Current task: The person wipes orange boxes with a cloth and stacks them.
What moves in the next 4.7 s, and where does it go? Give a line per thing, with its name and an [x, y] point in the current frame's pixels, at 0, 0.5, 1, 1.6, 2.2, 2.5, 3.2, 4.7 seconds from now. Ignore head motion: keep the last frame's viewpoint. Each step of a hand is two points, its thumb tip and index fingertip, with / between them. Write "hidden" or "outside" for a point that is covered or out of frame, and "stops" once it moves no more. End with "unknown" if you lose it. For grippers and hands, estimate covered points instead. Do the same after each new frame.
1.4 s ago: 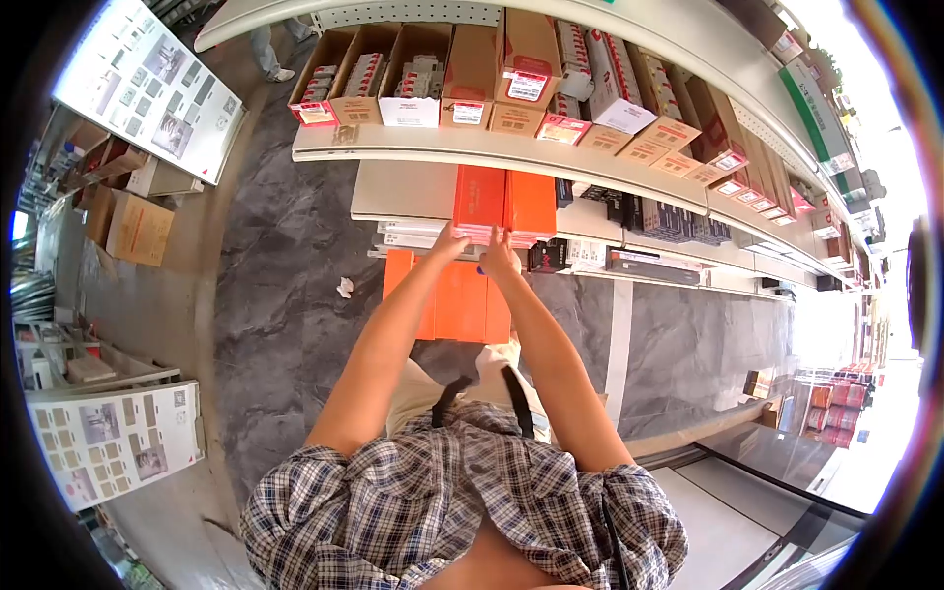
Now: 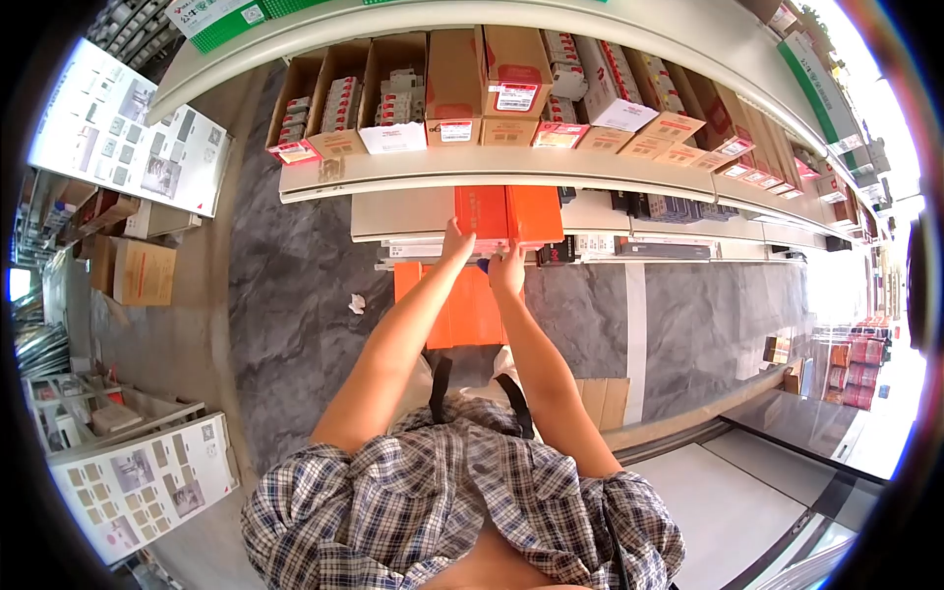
long orange box: [481, 214] [481, 216] [473, 217] [454, 214] [459, 242] [527, 253] [540, 231] [535, 228]
dark blue cloth: [484, 265] [479, 272] [479, 273] [489, 288] [508, 288] [559, 282] [518, 220] [476, 219]
left hand: [469, 231]/[455, 219] [467, 239]/[457, 219] [469, 238]/[451, 221] [468, 241]/[438, 203] [436, 309]/[423, 268] [468, 313]/[479, 269] [479, 263]/[492, 214] [466, 264]/[455, 208]
right hand: [496, 254]/[514, 236] [489, 252]/[506, 238] [487, 257]/[496, 240] [500, 276]/[501, 263] [524, 256]/[528, 247] [573, 253]/[591, 247] [516, 233]/[526, 216] [483, 233]/[479, 213]

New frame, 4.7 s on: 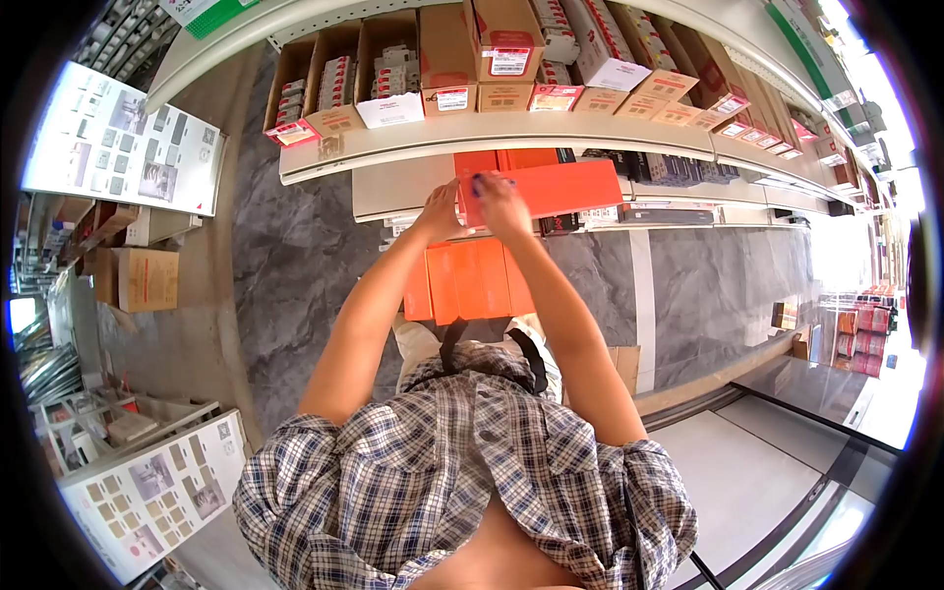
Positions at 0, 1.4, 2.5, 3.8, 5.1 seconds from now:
long orange box: [537, 192] [541, 186] [504, 200] [480, 249] [441, 290]
dark blue cloth: [478, 186] [529, 193] [575, 176] [512, 270] [463, 292]
left hand: [471, 231]/[456, 177] [518, 224]/[522, 173] [483, 229]/[499, 186] [460, 289]/[457, 247] [460, 304]/[439, 300]
right hand: [485, 199]/[480, 180] [533, 209]/[533, 187] [577, 188]/[581, 168] [522, 261]/[517, 260] [455, 281]/[454, 283]

